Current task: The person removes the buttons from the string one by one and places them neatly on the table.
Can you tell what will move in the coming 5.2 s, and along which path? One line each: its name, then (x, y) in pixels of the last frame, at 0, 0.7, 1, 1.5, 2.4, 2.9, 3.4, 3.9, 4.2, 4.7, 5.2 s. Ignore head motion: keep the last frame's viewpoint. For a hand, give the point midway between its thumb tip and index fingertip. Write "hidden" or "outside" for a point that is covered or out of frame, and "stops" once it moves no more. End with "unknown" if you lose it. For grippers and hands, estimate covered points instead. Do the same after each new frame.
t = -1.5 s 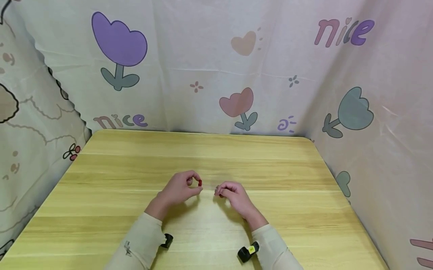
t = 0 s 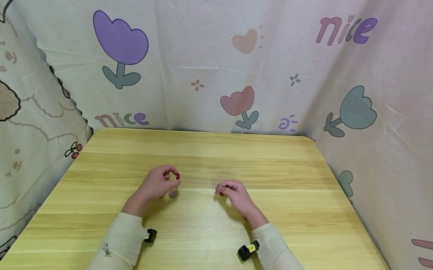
red button: (178, 176) (170, 177) (165, 176) (160, 177) (148, 179) (147, 188) (149, 193) (150, 193) (150, 193) hidden hidden
left hand: (174, 180) (165, 181) (160, 181) (155, 181) (144, 182) (143, 192) (144, 196) (145, 196) (145, 196) (152, 189) (163, 185)

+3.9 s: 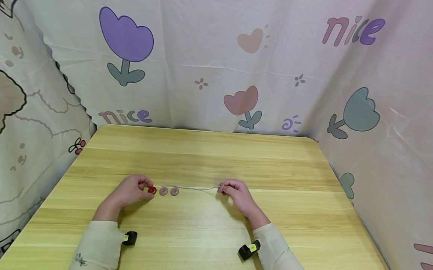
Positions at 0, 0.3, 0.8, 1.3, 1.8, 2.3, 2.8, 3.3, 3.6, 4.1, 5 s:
left hand: (148, 194) (148, 194) (155, 186) (165, 183) (178, 182) (190, 185) (200, 189) (207, 190) (209, 191) (211, 190) (218, 189)

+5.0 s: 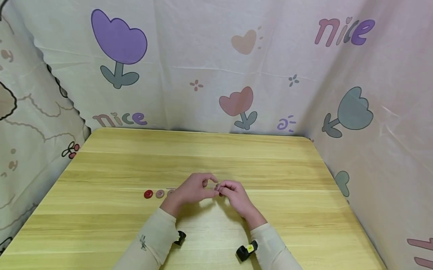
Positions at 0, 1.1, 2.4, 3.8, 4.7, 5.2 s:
pink button: (216, 187) (209, 184) (192, 178) (175, 173) (165, 170) (159, 168)
left hand: (214, 190) (205, 188) (189, 181) (170, 176) (160, 173) (154, 170)

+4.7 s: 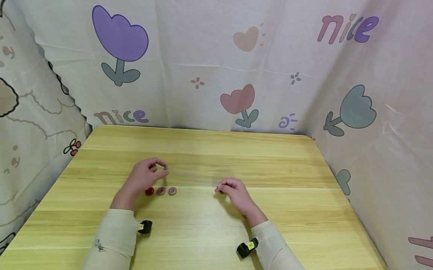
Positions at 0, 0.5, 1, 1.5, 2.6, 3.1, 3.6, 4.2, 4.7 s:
pink button: (166, 168) (160, 166) (152, 163) (152, 166) (165, 190) (166, 196) (168, 201) stops
left hand: (161, 171) (156, 167) (147, 166) (147, 169) (161, 195) (162, 201) (163, 205) (165, 208) (169, 200)

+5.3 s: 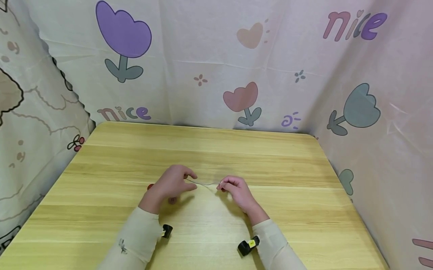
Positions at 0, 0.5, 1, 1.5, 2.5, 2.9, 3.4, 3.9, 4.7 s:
left hand: (191, 185) (205, 185) (215, 188) (214, 186) (212, 186) (211, 186) (211, 186) (206, 185) (211, 191)

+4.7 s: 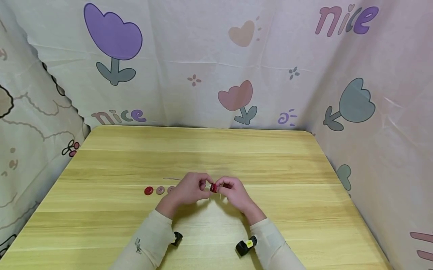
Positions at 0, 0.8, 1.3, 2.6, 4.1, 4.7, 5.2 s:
dark red button: (212, 187) (206, 185) (200, 183) (184, 176) (165, 173) (159, 171) (154, 171)
left hand: (207, 192) (202, 190) (197, 188) (180, 180) (159, 176) (154, 175) (148, 174)

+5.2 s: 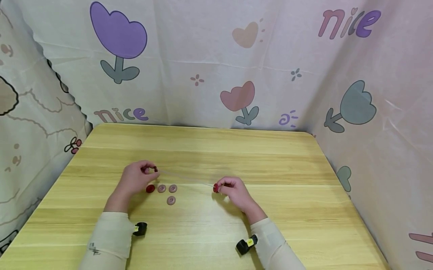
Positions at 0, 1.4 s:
dark red button: (156, 170) (146, 178)
left hand: (150, 172) (141, 181)

